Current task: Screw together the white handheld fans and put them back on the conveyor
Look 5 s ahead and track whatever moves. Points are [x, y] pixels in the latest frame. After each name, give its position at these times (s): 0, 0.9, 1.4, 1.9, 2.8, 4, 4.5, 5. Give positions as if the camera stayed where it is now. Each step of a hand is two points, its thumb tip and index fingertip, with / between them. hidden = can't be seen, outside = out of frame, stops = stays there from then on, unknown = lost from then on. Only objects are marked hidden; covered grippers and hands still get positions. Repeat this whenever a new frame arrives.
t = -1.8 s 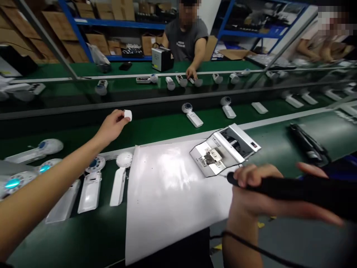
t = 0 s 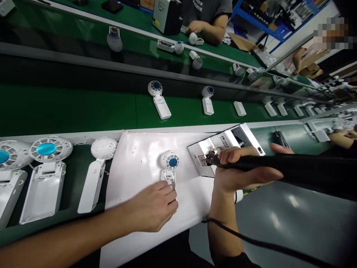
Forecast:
black electric screwdriver: [290, 168] [226, 163] [306, 191] [314, 180] [217, 153] [226, 154] [222, 157] [299, 192]
white handheld fan: [168, 173] [167, 171] [168, 122] [38, 100] stops
white handheld fan: [159, 100] [159, 100] [159, 100] [164, 134] [169, 165] [169, 167] [170, 164] [146, 169]
white handheld fan: [208, 100] [208, 100] [208, 100] [208, 100] [208, 100] [208, 100] [208, 100] [93, 88]
left hand: [175, 209]/[169, 209] [176, 210]/[171, 206] [155, 139]/[156, 137] unknown
right hand: [296, 173]/[277, 147] [213, 176]/[202, 155] [309, 214]/[320, 161] [281, 177]/[266, 150] [202, 169]/[191, 145] [215, 164]/[204, 146] [206, 167]/[201, 143] [352, 215]/[304, 170]

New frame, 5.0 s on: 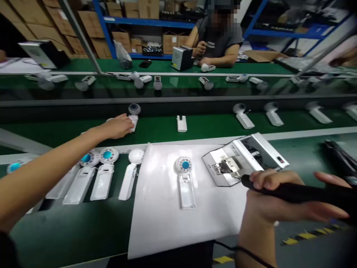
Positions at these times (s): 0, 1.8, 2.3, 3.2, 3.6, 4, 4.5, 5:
black electric screwdriver: [307, 195] hidden hidden [273, 168] [211, 157] [197, 162] [282, 168] [220, 160]
white handheld fan: [133, 118] [176, 119] stops
small white plastic cover: [182, 124] [149, 125] [160, 88] [204, 91] stops
left hand: [132, 127]/[130, 129] [162, 123]/[157, 106] [171, 89]/[166, 85] [184, 209]/[184, 207] [187, 210]/[186, 208] stops

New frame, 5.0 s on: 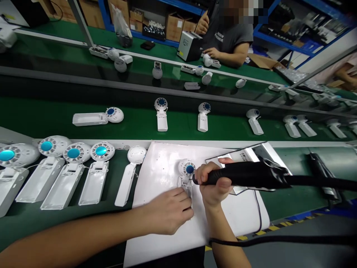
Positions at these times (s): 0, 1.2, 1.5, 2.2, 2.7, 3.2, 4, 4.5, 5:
black electric screwdriver: [245, 175] outside [332, 194] [244, 168] [232, 175] [306, 194] hidden hidden hidden
white handheld fan: [186, 181] [207, 125] stops
white handheld fan: [204, 117] [188, 114] [186, 114] [190, 182] [191, 179] [190, 181] [189, 181] stops
left hand: [188, 216]/[184, 214] [181, 130]/[182, 124] [183, 129]/[179, 131] [191, 217]/[188, 215] [189, 219]/[186, 217] stops
right hand: [226, 180]/[219, 163] outside/[337, 191] [291, 185]/[281, 168] [227, 177]/[217, 160] [222, 184]/[220, 161] [281, 195]/[262, 167] unknown

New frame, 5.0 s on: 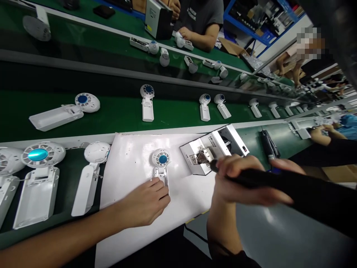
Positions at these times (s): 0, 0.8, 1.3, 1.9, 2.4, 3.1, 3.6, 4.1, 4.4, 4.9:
black electric screwdriver: hidden [204, 160] [240, 165] [297, 173] [270, 163] [197, 155] [219, 156] [237, 161] [214, 153] [257, 184]
white handheld fan: [161, 172] [156, 171] [154, 152] outside stops
white handheld fan: [147, 103] [147, 103] [147, 103] [91, 100] [149, 157] [160, 169] [159, 170] [159, 171] [160, 170] [163, 168]
left hand: [166, 204]/[162, 205] [167, 207]/[164, 202] [157, 174]/[154, 166] [97, 118]/[91, 120] [150, 188]/[152, 192] [168, 203]/[164, 200] [167, 203]/[161, 202] [167, 202]/[161, 203] [166, 204]/[161, 202] [168, 183]/[167, 183]

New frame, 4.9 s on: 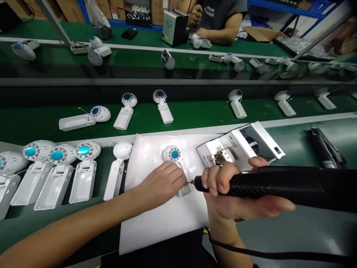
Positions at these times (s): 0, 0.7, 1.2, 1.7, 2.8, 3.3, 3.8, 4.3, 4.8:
black electric screwdriver: [282, 186] [324, 164] [232, 162] [222, 157] [296, 194] [242, 160] [261, 160] [282, 160] [237, 166]
white handheld fan: [177, 167] [174, 169] [173, 169] [172, 170] [12, 133] stops
white handheld fan: [237, 103] [237, 103] [237, 103] [237, 103] [184, 107] [178, 171] [173, 169] stops
left hand: [181, 182]/[181, 182] [187, 200]/[181, 194] [180, 205]/[177, 203] [186, 207]/[179, 194] [193, 121]/[191, 121] [189, 207]/[186, 203] [186, 206]/[186, 205] stops
right hand: [316, 216]/[257, 165] [303, 172]/[279, 145] [221, 175]/[206, 148] [201, 164]/[197, 148] [343, 224]/[283, 167] [230, 176]/[213, 148] unknown

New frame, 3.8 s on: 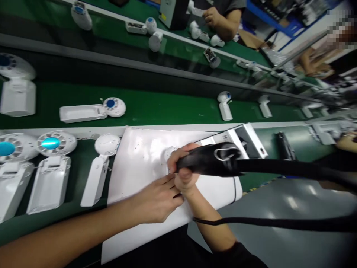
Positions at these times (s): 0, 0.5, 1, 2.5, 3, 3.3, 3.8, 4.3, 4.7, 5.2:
black electric screwdriver: [274, 166] [291, 166] [249, 171] hidden [255, 171] [219, 160] [292, 201] [261, 171] [225, 158] [246, 181]
white handheld fan: [170, 167] [172, 170] [172, 170] [74, 104] stops
white handheld fan: [99, 168] [99, 168] [99, 168] [93, 156] [171, 171] [171, 171] [167, 169] [168, 169] [169, 168] [167, 141]
left hand: [178, 203]/[178, 202] [178, 204]/[175, 203] [179, 204]/[176, 202] [94, 188]/[94, 193] [176, 204]/[171, 200] [176, 205]/[171, 202] [175, 203]/[170, 202] [174, 202]/[171, 200] [176, 203]/[171, 200] [160, 160]/[159, 157]

